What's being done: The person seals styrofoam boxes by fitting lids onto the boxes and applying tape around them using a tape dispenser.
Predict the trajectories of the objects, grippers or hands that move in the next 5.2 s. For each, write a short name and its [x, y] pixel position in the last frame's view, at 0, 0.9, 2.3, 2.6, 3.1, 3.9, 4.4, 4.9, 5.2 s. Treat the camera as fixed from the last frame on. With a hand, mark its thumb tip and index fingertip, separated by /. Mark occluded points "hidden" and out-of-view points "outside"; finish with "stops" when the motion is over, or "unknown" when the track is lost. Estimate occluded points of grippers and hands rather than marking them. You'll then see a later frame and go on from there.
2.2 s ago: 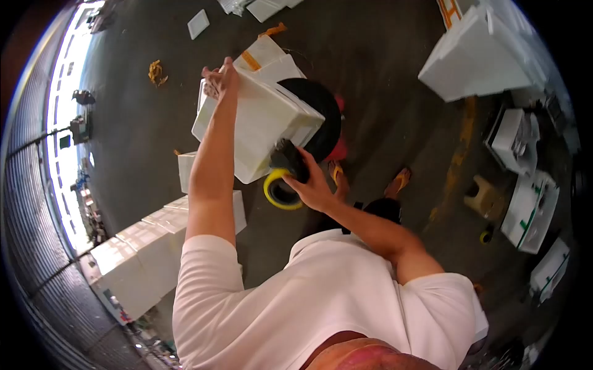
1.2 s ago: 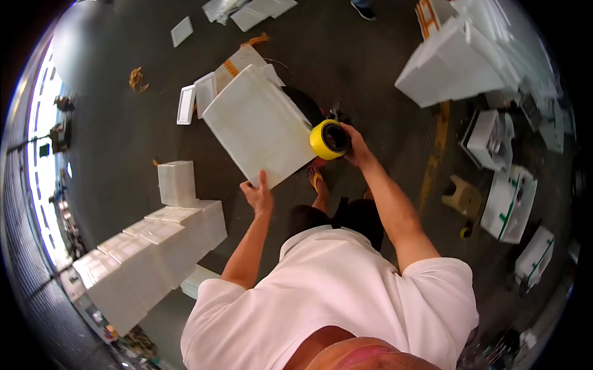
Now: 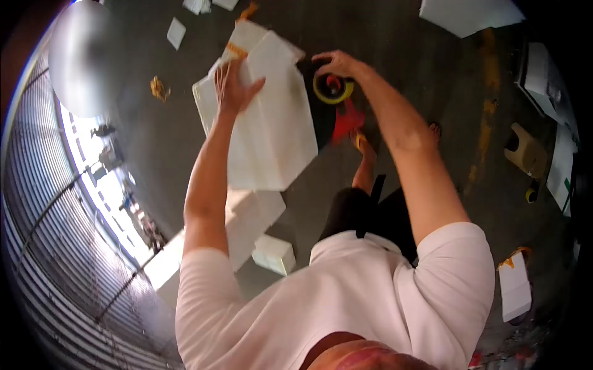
tape dispenser with yellow roll: [329, 83] [348, 108] [362, 104] [356, 108] [299, 101] [350, 136] [309, 117] [346, 197] [335, 95]
lidded white styrofoam box: [259, 116] [264, 126] [256, 135] [255, 137] [251, 124] [247, 128] [251, 126] [259, 131] [258, 133]
left hand: [262, 78]/[245, 57] [233, 64]/[202, 69] [301, 141]/[286, 104] [299, 126]/[278, 91] [273, 124]/[251, 95] [298, 141]/[279, 107] [263, 107]/[234, 93] [239, 89]/[215, 96] [226, 90]/[210, 100]
right hand: [318, 74]/[314, 61] [340, 99]/[332, 81] [362, 85]/[359, 70] [342, 103]/[327, 88] [291, 91]/[287, 73] [336, 124]/[322, 108] [298, 105]/[289, 91] [339, 196]/[323, 183] [354, 87]/[373, 78]

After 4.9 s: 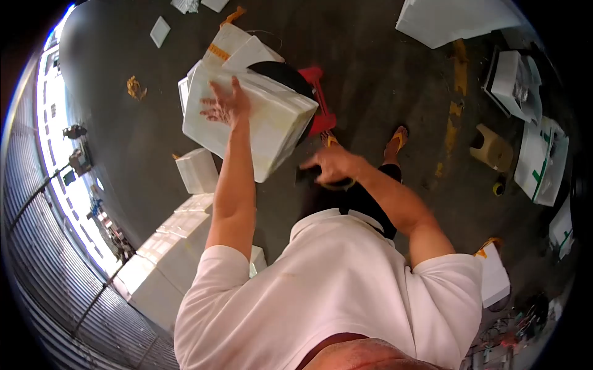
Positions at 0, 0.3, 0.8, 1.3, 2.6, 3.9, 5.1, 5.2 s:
tape dispenser with yellow roll: [328, 178] [321, 87] [300, 96] [268, 77] [162, 182] [315, 272] [473, 194] [490, 178]
lidded white styrofoam box: [248, 118] [246, 121] [230, 123] [219, 136] [171, 189] hidden [182, 182] [182, 182]
left hand: [235, 78]/[210, 84] [223, 78]/[204, 87] [215, 82]/[200, 93] [180, 145]/[188, 143] [193, 203]/[194, 204] [291, 206]/[298, 187] outside outside
right hand: [322, 177]/[306, 166] [339, 81]/[354, 75] [301, 80]/[306, 71] [269, 62]/[263, 65] [158, 182]/[161, 180] [322, 273]/[321, 269] [488, 194]/[475, 199] [506, 177]/[493, 185]

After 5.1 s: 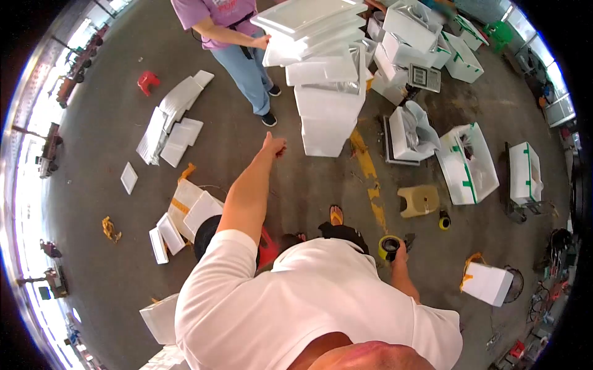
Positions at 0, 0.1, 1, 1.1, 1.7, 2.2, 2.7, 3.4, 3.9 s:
tape dispenser with yellow roll: [393, 247] [397, 228] [399, 170] [400, 150] [374, 43] [356, 47] [264, 131] [237, 220] [385, 196]
foil-lined styrofoam box: [331, 97] [331, 97] [331, 97] [331, 97] [327, 92] [327, 98] [249, 184] [218, 260] [211, 260]
left hand: [285, 140]/[267, 131] [288, 131]/[272, 124] [297, 219]/[294, 217] [299, 165]/[293, 159] [317, 84]/[304, 97] [319, 106]/[318, 108] [242, 229]/[240, 230] [213, 295]/[211, 296] [279, 184]/[274, 173]
right hand: [402, 239]/[399, 249] [407, 218]/[405, 230] [407, 157]/[402, 163] [407, 137]/[402, 143] [382, 38]/[374, 37] [359, 35]/[352, 40] [260, 115]/[256, 123] [230, 210]/[233, 205] [390, 183]/[399, 193]

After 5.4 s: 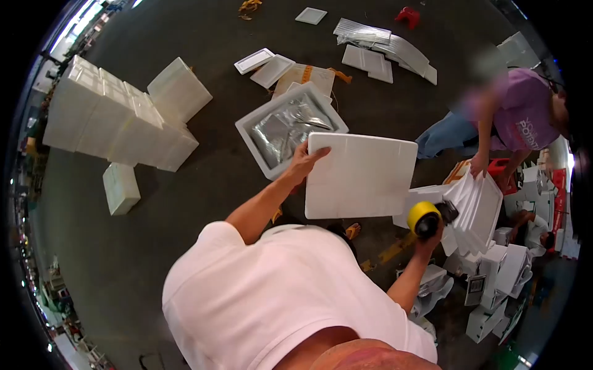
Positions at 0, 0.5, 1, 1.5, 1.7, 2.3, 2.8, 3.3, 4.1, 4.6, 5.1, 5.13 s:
tape dispenser with yellow roll: [429, 218] [331, 116] [327, 138] [327, 137] [324, 139] [323, 140] [324, 143] [327, 144] [365, 270] [385, 175] [354, 155] [354, 155]
white styrofoam lid: [359, 176] [282, 120] [288, 124] [288, 122] [290, 123] [288, 122] [288, 127] [292, 125] [316, 143] [312, 135] [309, 123] [308, 124]
left hand: [327, 150]/[326, 145] [245, 121]/[239, 124] [253, 116]/[240, 117] [257, 121]/[242, 121] [258, 118]/[242, 124] [251, 124]/[251, 130] [261, 121]/[262, 127] [262, 127]/[250, 112] [328, 163]/[342, 143] stops
right hand: [440, 222]/[433, 211] [332, 104]/[338, 106] [334, 127]/[335, 130] [332, 124]/[334, 132] [330, 129]/[337, 136] [329, 128]/[335, 134] [339, 130]/[338, 135] [335, 131]/[339, 138] [374, 268]/[367, 267] [394, 174]/[389, 174] [364, 152]/[357, 152] [365, 152]/[360, 152]

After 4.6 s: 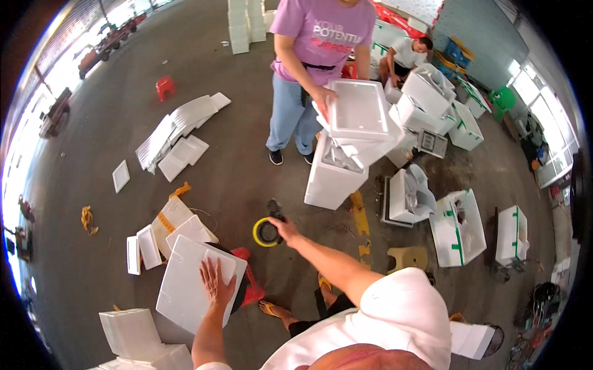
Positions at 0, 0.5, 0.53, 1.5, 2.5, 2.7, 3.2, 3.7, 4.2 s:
tape dispenser with yellow roll: [269, 228] [240, 245] [240, 246] [302, 261] [282, 253] [267, 252] [255, 246] [228, 245] [264, 283]
white styrofoam lid: [200, 284] [189, 279] [190, 280] [195, 281] [195, 279] [196, 278] [200, 275] [192, 277] [191, 270]
left hand: [232, 278]/[216, 260] [229, 277]/[217, 258] [230, 277]/[217, 258] [232, 283]/[219, 262] [230, 272]/[216, 254] [229, 271]/[216, 254] [230, 271]/[218, 253] [214, 253]/[197, 241] [203, 252]/[189, 245]
right hand: [270, 221]/[270, 222] [240, 235]/[239, 239] [240, 235]/[239, 238] [301, 249]/[296, 255] [281, 240]/[280, 239] [261, 238]/[258, 232] [245, 239]/[239, 235] [220, 236]/[216, 230] [255, 276]/[246, 268]

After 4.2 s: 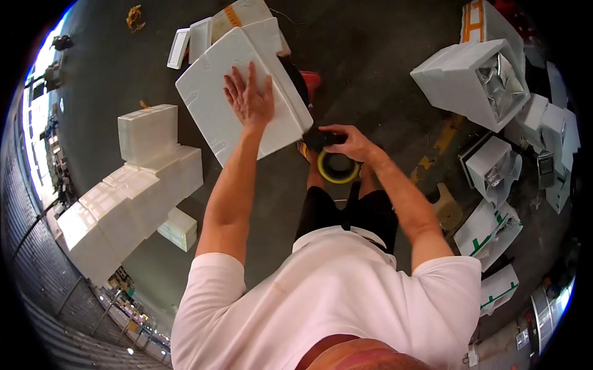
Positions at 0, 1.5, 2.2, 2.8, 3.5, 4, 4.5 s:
tape dispenser with yellow roll: [334, 159] [307, 106] [324, 157] [445, 33] [457, 58] [421, 221] [421, 171]
foil-lined styrofoam box: [248, 94] [241, 112] [244, 111] [248, 110] [247, 98] [251, 100] [248, 105]
white styrofoam lid: [241, 97] [230, 119] [233, 123] [236, 127] [237, 117] [231, 118] [237, 124]
left hand: [270, 77]/[251, 60] [259, 90]/[234, 78] unknown
right hand: [329, 144]/[322, 125] [304, 93]/[302, 78] [331, 140]/[335, 121] [470, 31]/[468, 38] [481, 58]/[469, 56] [435, 223]/[428, 221] [439, 167]/[432, 165]

